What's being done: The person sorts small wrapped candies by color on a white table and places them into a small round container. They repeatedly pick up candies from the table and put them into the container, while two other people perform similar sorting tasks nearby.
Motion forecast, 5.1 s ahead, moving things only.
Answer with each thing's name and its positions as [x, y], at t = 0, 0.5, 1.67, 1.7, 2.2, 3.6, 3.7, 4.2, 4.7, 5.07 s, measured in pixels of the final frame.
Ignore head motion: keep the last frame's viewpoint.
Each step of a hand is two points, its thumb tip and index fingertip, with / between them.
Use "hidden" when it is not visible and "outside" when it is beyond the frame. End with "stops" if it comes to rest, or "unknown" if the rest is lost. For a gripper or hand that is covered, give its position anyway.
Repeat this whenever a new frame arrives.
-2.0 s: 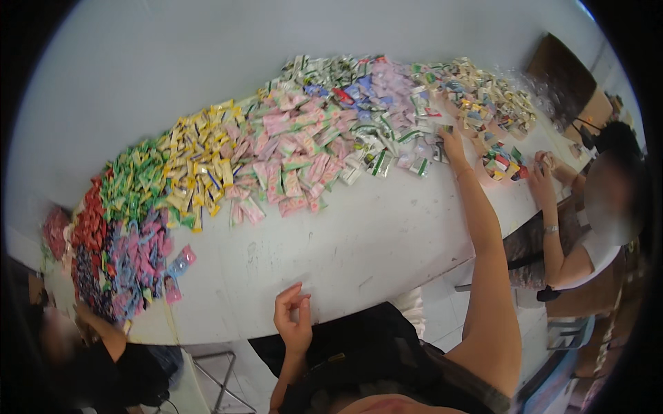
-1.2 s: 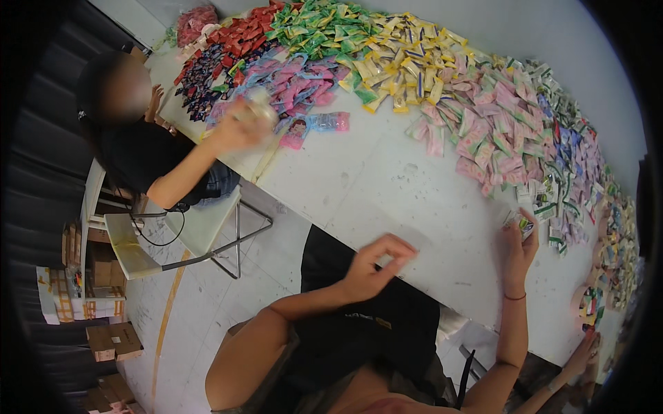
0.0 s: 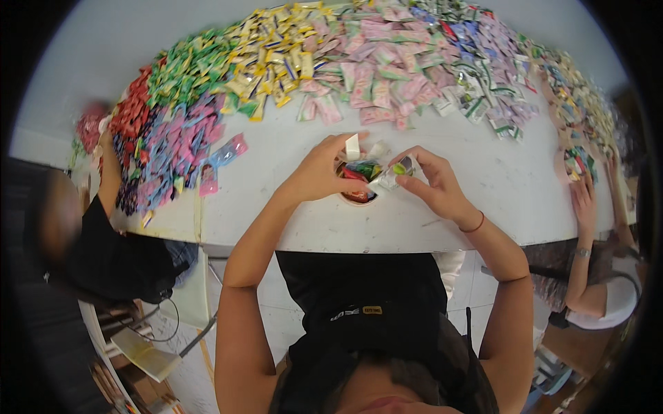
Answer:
silver and green candy packet: [394, 173] [358, 185] [353, 192] [355, 192] hidden hidden hidden hidden hidden hidden
pink and green candy packet: hidden hidden hidden hidden hidden hidden hidden [396, 150] [363, 179] [371, 183]
left hand: [365, 194]/[364, 143] [360, 194]/[358, 158] [355, 184]/[356, 153] [356, 184]/[356, 152] [357, 192]/[351, 157] [370, 196]/[367, 155] [370, 194]/[365, 156] [359, 184]/[354, 149] [357, 189]/[360, 141] [361, 189]/[363, 142]
right hand: [399, 183]/[393, 168] [364, 194]/[362, 181] [370, 197]/[368, 195] [371, 198]/[370, 197] [454, 129]/[457, 115] [380, 190]/[374, 182] [396, 172]/[393, 157] [409, 156]/[400, 148] [373, 187]/[362, 182] [325, 112]/[320, 107]

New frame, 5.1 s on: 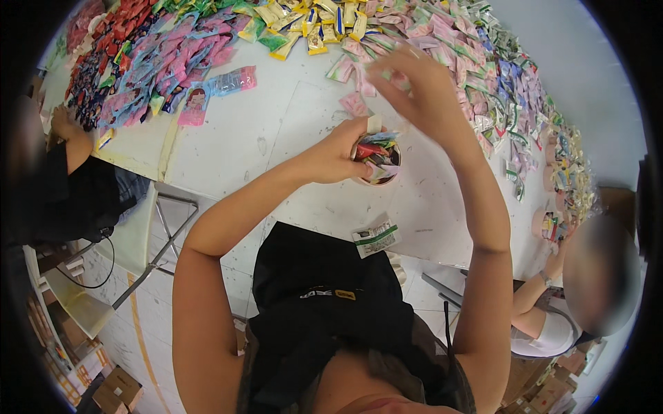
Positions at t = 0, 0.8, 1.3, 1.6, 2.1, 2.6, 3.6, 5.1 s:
small round pink candy container: [377, 158] [377, 158] [376, 157] [367, 157] [439, 178] [525, 215] stops
white packet with green stripe: [376, 237] [376, 237] [376, 237] [376, 237] [376, 237] [376, 237] [504, 174] hidden
yellow candy packet: hidden [306, 42] [395, 169] [380, 173] [446, 196] hidden hidden hidden
left hand: [369, 174]/[387, 127] [373, 174]/[388, 129] [370, 167]/[384, 125] [367, 168]/[380, 124] [382, 152]/[386, 109] [303, 16]/[289, 1] [431, 120]/[446, 84] [308, 136]/[300, 115]
right hand: [374, 83]/[371, 75] [316, 50]/[306, 42] [406, 168]/[399, 155] [392, 179]/[384, 167] [436, 202]/[450, 189] [465, 238]/[489, 224] [499, 175]/[501, 170] [323, 146]/[321, 139]

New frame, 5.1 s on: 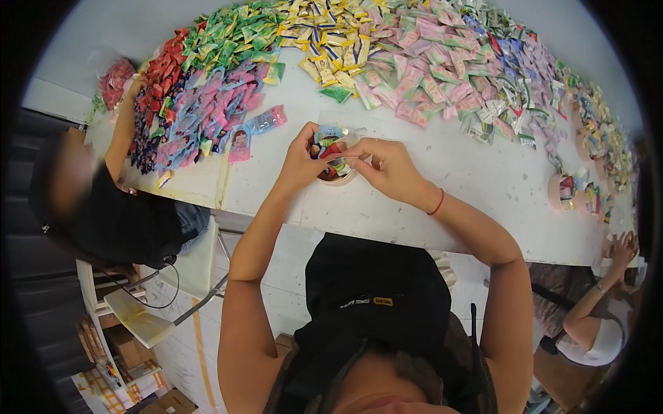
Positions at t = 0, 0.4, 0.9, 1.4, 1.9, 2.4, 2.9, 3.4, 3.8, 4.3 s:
small round pink candy container: [334, 158] [333, 159] [339, 159] [335, 160] [338, 160] [333, 161] [331, 161] [359, 160] [391, 169] [414, 185]
silver and green candy packet: [338, 157] [341, 172] [343, 170] hidden hidden hidden hidden hidden hidden hidden
yellow candy packet: hidden [311, 71] [315, 67] [345, 165] [348, 163] hidden hidden hidden hidden hidden
pink and green candy packet: [411, 114] [411, 114] [411, 114] [411, 114] [416, 113] [342, 165] hidden hidden hidden hidden
lilac candy packet: hidden hidden hidden hidden hidden hidden hidden [480, 125] [402, 185] [406, 200]
left hand: [340, 156]/[329, 139] [331, 169]/[330, 135] [339, 165]/[334, 140] [342, 165]/[333, 137] [346, 165]/[332, 141] [332, 157]/[330, 139] [334, 168]/[322, 142] [366, 166]/[352, 144] [396, 174]/[385, 149] [422, 212]/[407, 152]
right hand: [348, 160]/[346, 155] [350, 177]/[347, 169] [332, 69]/[319, 66] [347, 174]/[344, 156] [415, 116]/[417, 104] [341, 173]/[344, 170] [459, 131]/[455, 120] [490, 133]/[483, 124] [420, 184]/[407, 178] [429, 222]/[440, 182]

